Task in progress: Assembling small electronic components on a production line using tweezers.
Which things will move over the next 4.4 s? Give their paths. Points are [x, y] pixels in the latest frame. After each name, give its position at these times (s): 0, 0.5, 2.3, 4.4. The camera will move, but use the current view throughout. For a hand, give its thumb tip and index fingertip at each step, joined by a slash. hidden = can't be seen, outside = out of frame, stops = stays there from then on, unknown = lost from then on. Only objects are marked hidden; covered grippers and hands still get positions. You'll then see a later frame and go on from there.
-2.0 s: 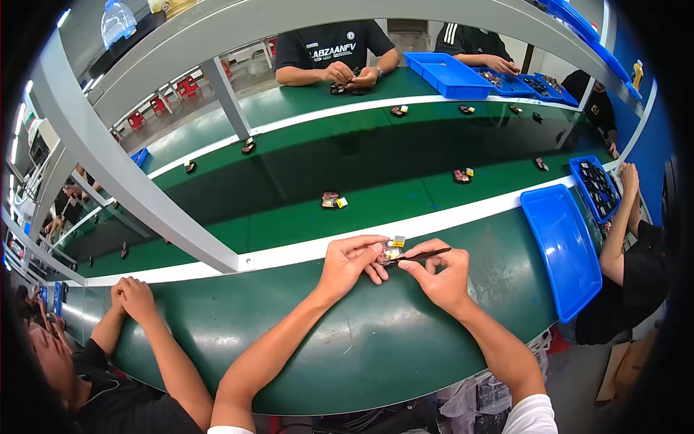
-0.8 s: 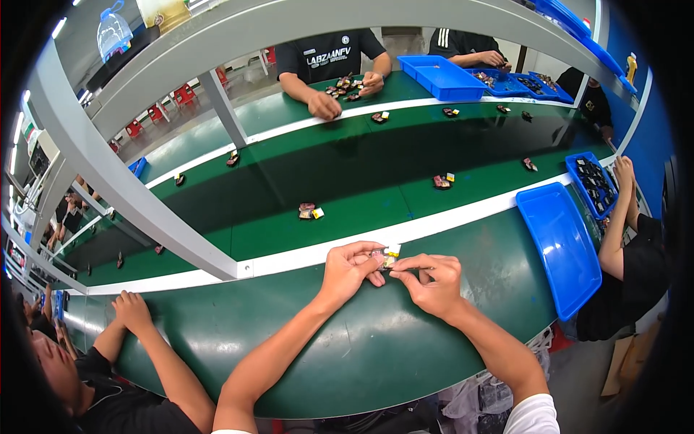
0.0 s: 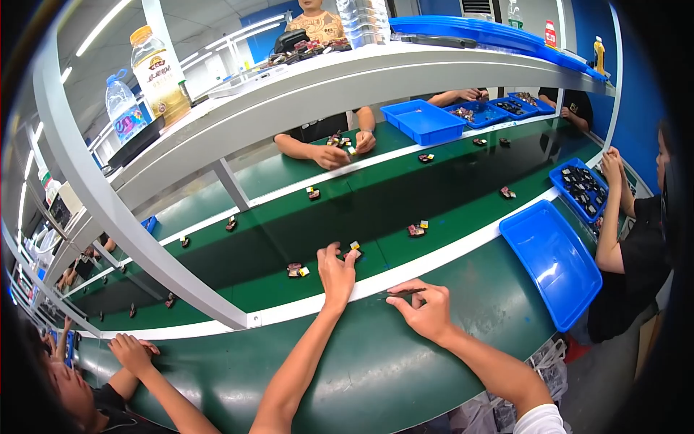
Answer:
small electronic module with yellow-taped battery: [351, 252] hidden [307, 278] [307, 278]
left hand: [352, 252]/[342, 245] [355, 249]/[355, 251] [380, 258]/[374, 266] [338, 242]/[338, 240]

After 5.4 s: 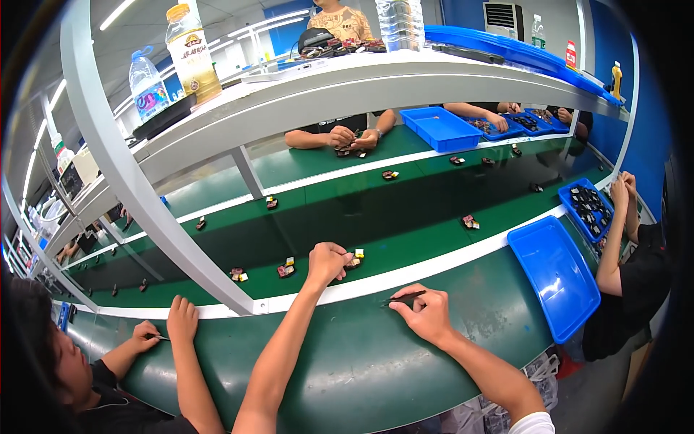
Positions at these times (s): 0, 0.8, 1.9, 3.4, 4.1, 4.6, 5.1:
black tweezers: [407, 297] [417, 293] [424, 290] [435, 285] stops
small electronic module with yellow-taped battery: [354, 259] [375, 285] [386, 285] [403, 286] stops
left hand: [350, 255]/[345, 257] [378, 284]/[379, 283] [390, 290]/[392, 284] [396, 287]/[404, 284] stops
right hand: [393, 303]/[398, 297] [403, 301]/[412, 302] [408, 296]/[414, 289] [416, 294]/[422, 288] stops

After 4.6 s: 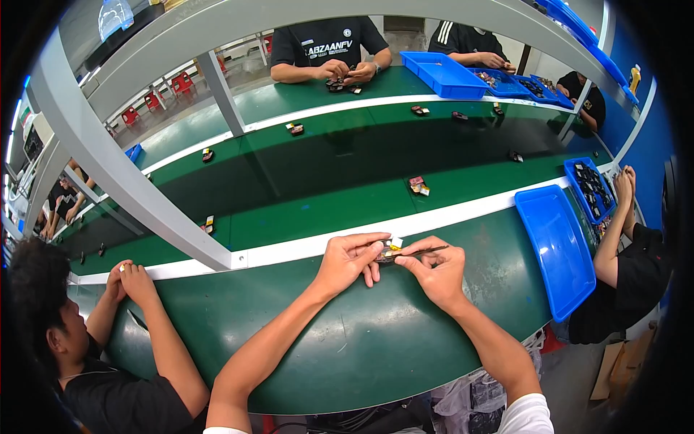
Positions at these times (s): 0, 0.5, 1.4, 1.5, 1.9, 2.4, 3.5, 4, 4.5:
black tweezers: [423, 252] [423, 247] [414, 261] [413, 263] [411, 265] [407, 255] [407, 247] [409, 246] [424, 244]
small electronic module with yellow-taped battery: [389, 251] [389, 250] [391, 249] [390, 250] [391, 252] [388, 252] [289, 198] stops
small electronic module with yellow-taped battery: [419, 187] [419, 187] [419, 187] [419, 187] [419, 187] [419, 187] [370, 201] [382, 221] [382, 234]
left hand: [380, 246]/[389, 237] [379, 244]/[388, 237] [384, 250]/[388, 239] [383, 250]/[388, 240] [384, 251]/[386, 244] [374, 247]/[373, 240] [357, 191]/[351, 189] [357, 206]/[355, 210] [378, 229]/[379, 226]

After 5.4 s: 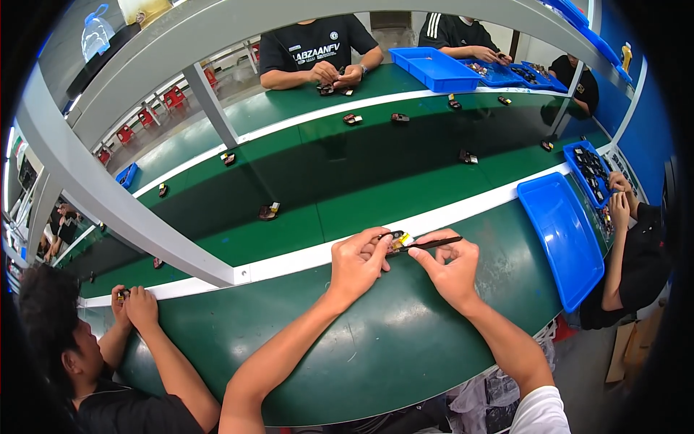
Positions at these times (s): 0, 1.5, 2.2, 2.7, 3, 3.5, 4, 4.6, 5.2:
black tweezers: [434, 243] [433, 238] [432, 240] [432, 244] [431, 249] [430, 245] [427, 251] [424, 259] [422, 263]
right hand: [414, 249]/[420, 241] [413, 248]/[416, 242] [413, 254]/[415, 246] [409, 253]/[414, 246] [409, 254]/[414, 251] [408, 254]/[414, 248] [409, 255]/[413, 251] [407, 260]/[411, 256] [405, 262]/[407, 261]

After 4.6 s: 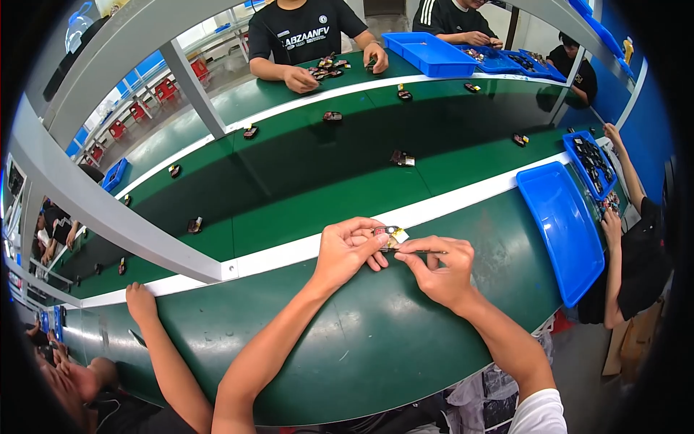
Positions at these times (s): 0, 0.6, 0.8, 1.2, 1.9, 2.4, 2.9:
black tweezers: [421, 252] [418, 256] [411, 255] [415, 246] [409, 253] stops
small electronic module with yellow-taped battery: [393, 238] [390, 240] [385, 239] [325, 198] [308, 204] [293, 210] [293, 210]
left hand: [384, 235]/[386, 228] [383, 236]/[383, 231] [379, 233]/[379, 229] [319, 200]/[313, 197] [315, 203]/[317, 204] [335, 208]/[332, 212] [340, 211]/[334, 216]

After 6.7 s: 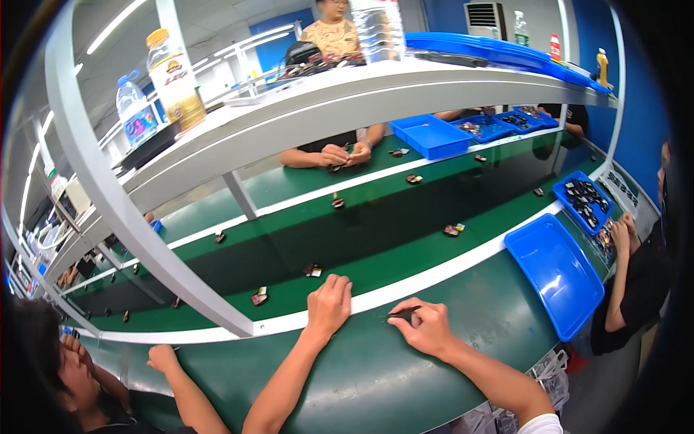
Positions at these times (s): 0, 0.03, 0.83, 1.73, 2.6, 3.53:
black tweezers: [403, 312] [403, 313] [406, 309] [413, 302] [415, 305] [412, 307]
small electronic module with yellow-taped battery: [453, 229] [453, 229] [446, 235] [395, 256] [364, 299] hidden
left hand: [348, 284]/[347, 284] [348, 283]/[347, 282] [437, 228]/[433, 229] [397, 250]/[397, 254] [369, 294]/[372, 291] unknown
right hand: [394, 318]/[397, 312] [394, 318]/[397, 311] [392, 315]/[397, 307] [399, 310]/[407, 302] stops

